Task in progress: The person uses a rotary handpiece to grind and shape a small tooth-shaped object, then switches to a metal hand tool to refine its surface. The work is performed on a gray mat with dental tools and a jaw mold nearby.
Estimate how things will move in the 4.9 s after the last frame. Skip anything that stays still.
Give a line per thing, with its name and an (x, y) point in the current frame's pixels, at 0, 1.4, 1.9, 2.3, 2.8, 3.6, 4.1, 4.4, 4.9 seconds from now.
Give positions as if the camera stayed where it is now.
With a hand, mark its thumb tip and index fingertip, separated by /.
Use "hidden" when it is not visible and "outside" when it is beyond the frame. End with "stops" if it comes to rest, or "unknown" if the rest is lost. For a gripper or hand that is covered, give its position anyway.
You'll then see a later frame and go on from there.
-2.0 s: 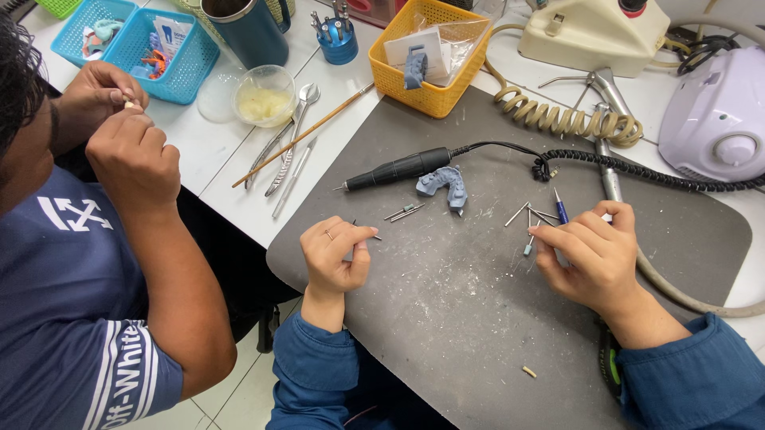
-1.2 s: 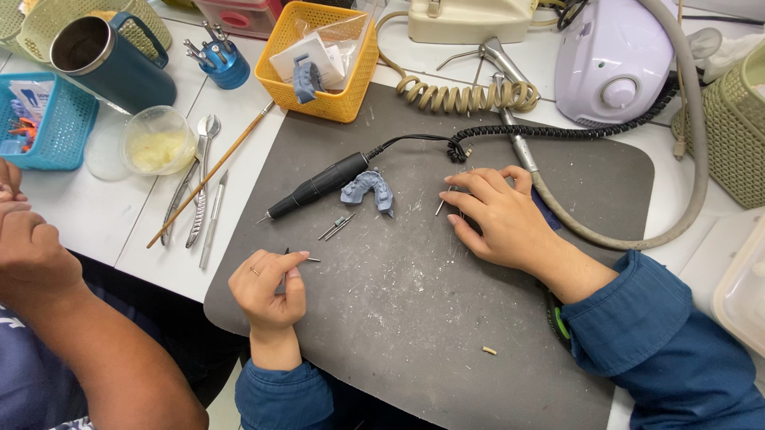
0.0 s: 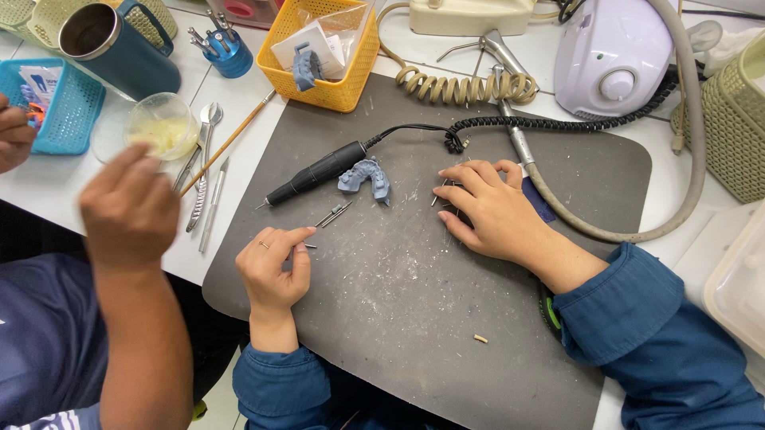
metal mandrel with cutting disc: (304, 245) (312, 232) (295, 270) (295, 270) (295, 270) (308, 264) (323, 266) (418, 245) (422, 231)
left hand: (298, 241)/(310, 232) (290, 244)/(301, 232) (229, 253)/(259, 210) (204, 251)/(258, 193) (210, 246)/(264, 194) (313, 265)/(296, 264) (331, 268)/(324, 271) (379, 239)/(374, 213) (327, 225)/(322, 224)

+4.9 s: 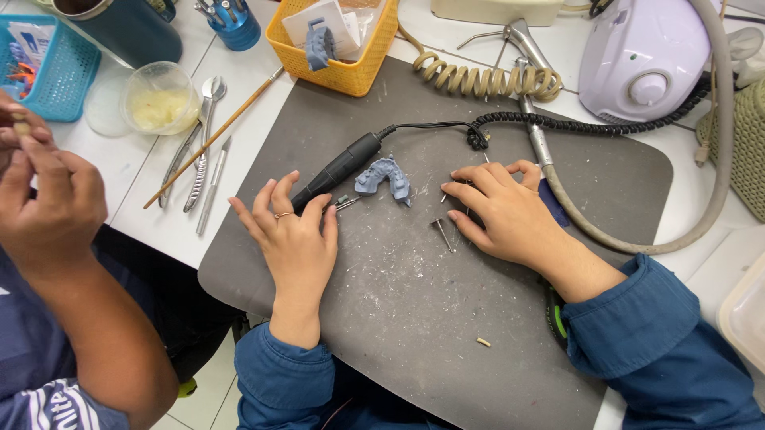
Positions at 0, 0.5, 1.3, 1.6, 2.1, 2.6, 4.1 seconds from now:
left hand: (333, 208)/(328, 207) (338, 205)/(333, 207) (422, 252)/(417, 244) (423, 252)/(417, 245) stops
right hand: (454, 216)/(447, 189) (455, 210)/(447, 184) (451, 244)/(432, 240) (459, 241)/(437, 232) (455, 239)/(439, 231) stops

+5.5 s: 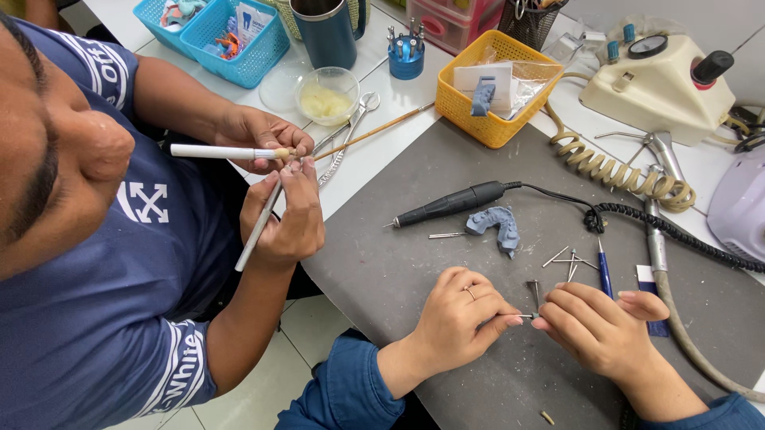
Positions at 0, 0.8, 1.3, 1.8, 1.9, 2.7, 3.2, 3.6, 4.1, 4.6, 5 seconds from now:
small tooth-shaped crown: (295, 152) (295, 152) (295, 152) (295, 152) (295, 152) hidden hidden hidden hidden (476, 296) (522, 331)
white holder stick with wax tip: (227, 152) (227, 152) (227, 152) (227, 152) (227, 152) (227, 152) (227, 152) (227, 152) (425, 286) (446, 299) (472, 323)
bur with small green stone: (526, 317) (526, 317) (526, 316) (526, 318) (526, 318) (525, 317) (525, 316) (514, 304) (507, 321) stops
left hand: (520, 322)/(509, 317) (521, 322)/(507, 320) (522, 323)/(506, 320) (519, 323)/(506, 320) (520, 323)/(506, 320) (521, 321)/(507, 318) (519, 323)/(506, 320) (464, 306)/(453, 291) (426, 282)/(416, 256) (442, 295)/(448, 282) (459, 319)/(468, 304)
right hand: (537, 314)/(549, 306) (537, 317)/(543, 309) (535, 316)/(543, 306) (535, 316)/(542, 306) (536, 316)/(543, 307) (536, 315)/(542, 305) (534, 317)/(542, 308) (532, 310)/(540, 303) (525, 306)/(532, 293) (494, 306)/(492, 285) (489, 325)/(487, 308)

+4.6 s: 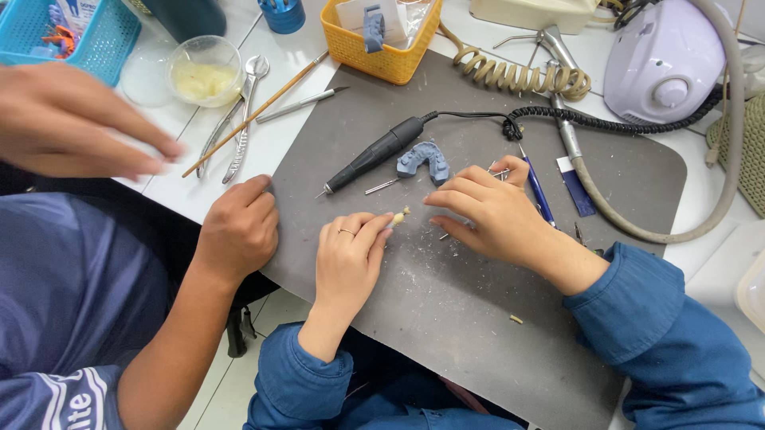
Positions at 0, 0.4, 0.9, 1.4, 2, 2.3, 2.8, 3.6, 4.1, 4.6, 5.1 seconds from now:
small tooth-shaped crown: (406, 210) (429, 230) (464, 210) (503, 281) (537, 312) (564, 320) (637, 334) (623, 317) hidden hidden hidden
white holder stick with wax tip: (385, 227) (410, 241) (371, 220) (383, 225) stops
left hand: (388, 232)/(389, 217) (407, 247)/(411, 229) (374, 223)/(371, 209) (475, 315)/(460, 270) (548, 318)/(569, 312) (572, 323)/(591, 325) (646, 343)/(664, 325) (623, 331)/(662, 292) (621, 250)/(654, 225) (660, 232)/(687, 197) (265, 243)/(284, 221)
right hand: (437, 225)/(429, 206) (437, 243)/(430, 227) (465, 225)/(459, 209) (523, 296)/(490, 286) (560, 328)/(528, 317) (573, 342)/(559, 314) (615, 354)/(669, 318) (614, 334)/(647, 312) (634, 251)/(632, 238) (639, 230)/(628, 218) (495, 192)/(493, 183)

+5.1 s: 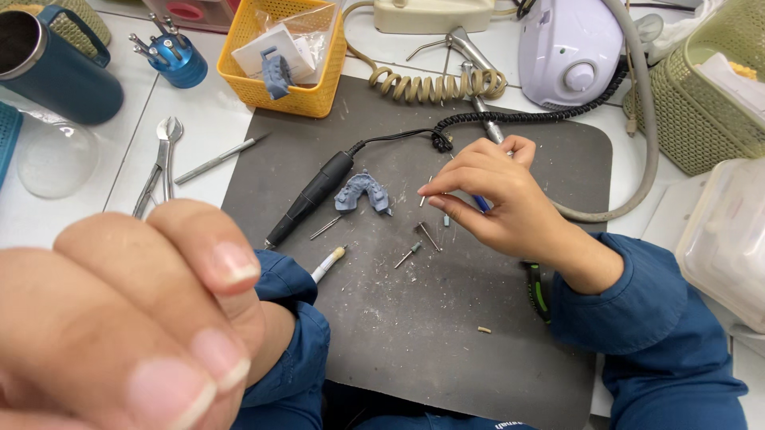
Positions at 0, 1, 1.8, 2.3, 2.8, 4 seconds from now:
black rotary handpiece: (311, 198) (301, 136) (494, 184) (511, 182) (522, 183) (431, 150)
thin metal bur: hidden hidden (521, 149) (582, 155) (613, 177) hidden
left hand: outside/(119, 412) (186, 347)/(140, 309) (459, 153)/(470, 141) (442, 154)/(442, 142) (434, 147)/(430, 139) (385, 113)/(394, 105)
right hand: (431, 207)/(426, 200) (323, 148)/(299, 119) (481, 210)/(468, 153) (490, 157)/(464, 180) (519, 148)/(493, 152) (453, 219)/(438, 213)

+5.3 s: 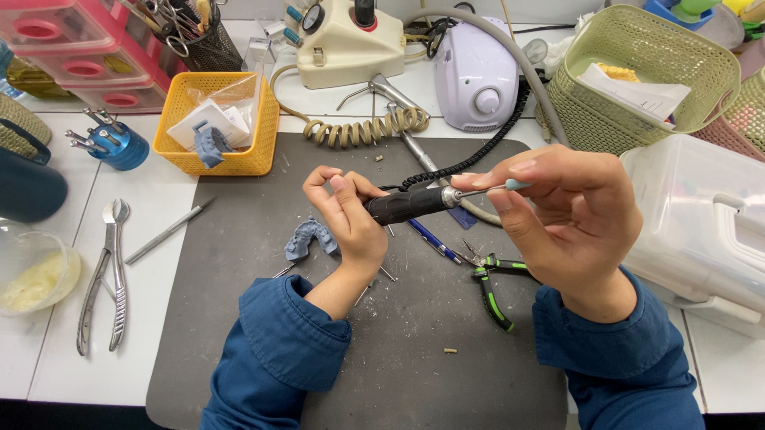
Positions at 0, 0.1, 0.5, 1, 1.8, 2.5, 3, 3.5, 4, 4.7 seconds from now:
black rotary handpiece: (406, 205) (406, 206) (408, 199) (415, 243) (439, 208) (579, 305) (590, 287) (581, 315) (578, 327) (577, 327)
small tooth-shaped crown: hidden hidden hidden hidden hidden (428, 230) (457, 245) (450, 256) (454, 268) (455, 264)
bur with light blue cylindrical stone: (496, 188) (495, 186) (461, 176) (450, 255) (478, 169) (482, 231) (492, 236) (475, 256) (469, 272) (468, 269)
left hand: (336, 178)/(342, 171) (338, 181)/(343, 172) (341, 178)/(347, 172) (410, 188)/(417, 181) (398, 181)/(408, 180) (429, 240)/(427, 222) (440, 259)/(443, 242) (440, 265)/(433, 250) (445, 274)/(442, 261) (450, 270)/(444, 259)
right hand: (500, 190)/(529, 164) (499, 189)/(528, 163) (454, 215)/(469, 152) (405, 297)/(384, 235) (416, 192)/(410, 205) (552, 329)/(545, 259) (566, 287)/(556, 240) (546, 303)/(544, 263) (539, 315)/(540, 278) (533, 314)/(535, 279)

